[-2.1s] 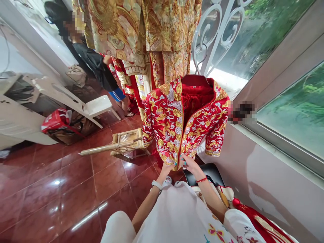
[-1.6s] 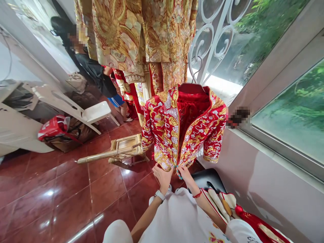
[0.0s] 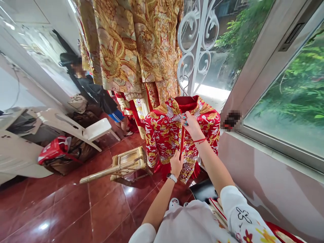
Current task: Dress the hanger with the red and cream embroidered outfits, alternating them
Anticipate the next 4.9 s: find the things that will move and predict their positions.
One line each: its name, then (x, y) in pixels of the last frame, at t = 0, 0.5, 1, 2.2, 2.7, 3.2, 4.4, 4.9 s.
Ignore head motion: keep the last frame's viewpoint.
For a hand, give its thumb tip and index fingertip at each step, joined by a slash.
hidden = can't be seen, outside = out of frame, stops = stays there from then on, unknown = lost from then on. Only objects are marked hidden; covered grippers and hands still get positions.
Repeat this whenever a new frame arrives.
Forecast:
red embroidered jacket: (181, 138) (181, 137) (181, 132) (180, 127) (182, 132) (181, 134) (180, 131) (180, 131)
wooden hanger with black ends: (236, 213) (236, 213) (236, 213) (236, 213) (236, 213) (236, 213) (236, 213) (216, 196)
left hand: (180, 155)/(182, 155) (156, 135)/(157, 134) unknown
right hand: (182, 111)/(185, 115) (209, 106)/(210, 106) (213, 103)/(210, 105) (209, 120)/(215, 112) (198, 151)/(197, 153) (197, 157)/(202, 159) unknown

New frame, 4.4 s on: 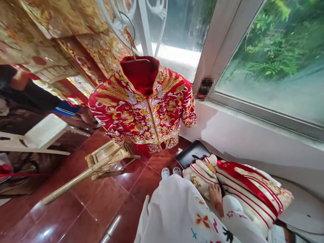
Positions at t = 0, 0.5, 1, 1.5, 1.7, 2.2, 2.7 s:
wooden hanger with black ends: (211, 167) (196, 161) (179, 155) (156, 166) (156, 161) (169, 148) (151, 62)

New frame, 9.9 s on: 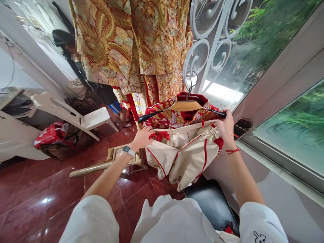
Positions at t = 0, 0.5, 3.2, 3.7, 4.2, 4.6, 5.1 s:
cream skirt with red trim: (181, 152) (177, 150) (178, 151) (175, 153) (184, 150) (189, 154) (182, 150)
left hand: (151, 136)/(155, 134) (144, 128)/(151, 127) (152, 110)/(156, 110) (160, 114)/(162, 112) (163, 116)/(166, 113) (197, 119)/(205, 109) (215, 114)/(228, 114)
right hand: (217, 124)/(220, 115) (221, 123)/(223, 113) (220, 127)/(220, 115) (214, 126)/(214, 113) (239, 126)/(234, 105) (242, 122)/(229, 114) (243, 115)/(228, 103)

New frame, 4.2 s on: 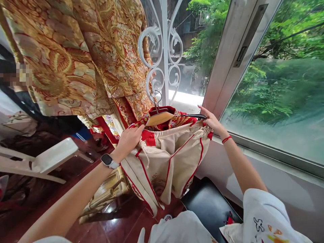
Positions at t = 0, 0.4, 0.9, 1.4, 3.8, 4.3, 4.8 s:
cream skirt with red trim: (167, 159) (172, 160) (165, 159) (161, 157) (158, 160) (151, 166) (159, 162)
left hand: (139, 132)/(143, 128) (170, 127)/(174, 117) (183, 120)/(193, 117) (183, 122)/(184, 123) unknown
right hand: (204, 124)/(196, 109) (204, 121)/(195, 116) (203, 115)/(191, 108) (187, 105)/(179, 97) (187, 126)/(179, 118) (188, 126)/(181, 118) (188, 128)/(181, 115)

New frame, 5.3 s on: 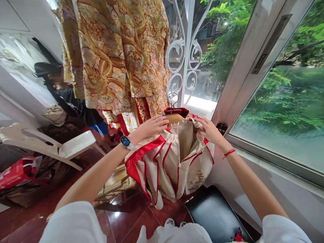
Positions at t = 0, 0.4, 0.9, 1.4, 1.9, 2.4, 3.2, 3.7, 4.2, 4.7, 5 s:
cream skirt with red trim: (171, 155) (169, 159) (170, 162) (170, 158) (171, 158) (172, 157) (172, 158) (171, 160) (174, 160) (174, 159) (174, 158)
left hand: (162, 131)/(167, 131) (166, 143)/(165, 140) (168, 149)/(170, 149) (163, 176)/(166, 176) (182, 176)/(182, 179) (180, 182)/(179, 189) (181, 152)/(181, 160) (177, 142)/(176, 147) (182, 160)/(180, 163) (180, 159)/(178, 157) (177, 179)/(178, 184)
right hand: (201, 129)/(194, 119) (185, 167)/(184, 158) (170, 196)/(171, 197) (181, 170)/(181, 169) (185, 181)/(187, 184) (181, 187)/(183, 185) (178, 179)/(177, 182) (180, 173)/(179, 176) (217, 149)/(217, 138) (195, 183)/(199, 192) (180, 214)/(183, 218)

